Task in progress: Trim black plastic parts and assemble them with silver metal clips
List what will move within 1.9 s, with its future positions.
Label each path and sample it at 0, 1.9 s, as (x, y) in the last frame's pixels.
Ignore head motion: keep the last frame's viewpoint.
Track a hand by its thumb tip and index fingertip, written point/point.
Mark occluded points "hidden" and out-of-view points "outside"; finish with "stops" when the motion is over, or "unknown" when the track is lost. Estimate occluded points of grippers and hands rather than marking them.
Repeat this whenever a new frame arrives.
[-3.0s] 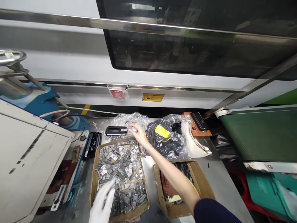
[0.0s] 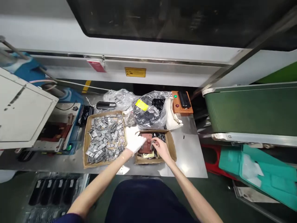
left hand: (143, 140)/(142, 138) (116, 138)/(117, 138)
right hand: (149, 142)/(149, 142) (126, 120)/(125, 119)

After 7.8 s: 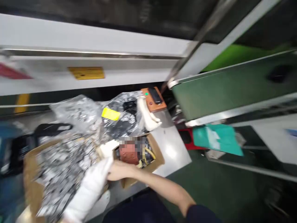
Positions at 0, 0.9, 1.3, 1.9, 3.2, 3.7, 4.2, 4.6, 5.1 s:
silver metal clip: hidden (137, 158) (134, 155) (129, 157) (125, 160) hidden hidden hidden hidden
silver metal clip: hidden (131, 163) (122, 154) (118, 152) (115, 166) hidden hidden hidden hidden
silver metal clip: hidden hidden hidden hidden hidden hidden hidden (75, 184) (87, 150)
left hand: (108, 174)/(109, 165) (128, 158)/(126, 157) (126, 152)/(125, 151) (119, 158)/(120, 152) (109, 168)/(113, 161) (65, 187)/(71, 176) (69, 201)/(75, 191) (74, 190)/(78, 180) (82, 156)/(84, 150)
right hand: (102, 181)/(98, 185) (137, 160)/(133, 158) (130, 151)/(129, 151) (125, 154)/(124, 152) (125, 158)/(120, 156) (87, 142)/(87, 140) (88, 142)/(90, 139) (93, 141)/(94, 139) (90, 143)/(88, 143)

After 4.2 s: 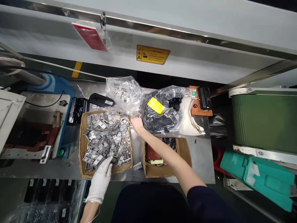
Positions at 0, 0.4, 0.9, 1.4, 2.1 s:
silver metal clip: hidden (115, 154) (134, 134) (154, 157) hidden
left hand: (110, 165)/(112, 158) (115, 159)/(116, 151) (132, 140)/(131, 133) (149, 158)/(151, 160) (138, 121)/(133, 122)
right hand: (127, 123)/(129, 121) (132, 124)/(133, 122) (137, 129)/(134, 127) (157, 157)/(153, 154) (178, 162)/(174, 161)

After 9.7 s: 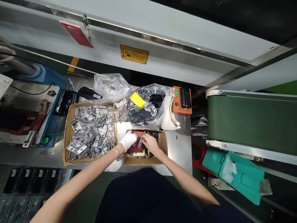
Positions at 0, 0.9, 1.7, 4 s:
silver metal clip: (140, 143) (112, 93) hidden hidden
right hand: (142, 140)/(141, 139) (106, 92)/(109, 89) (105, 92)/(107, 90) unknown

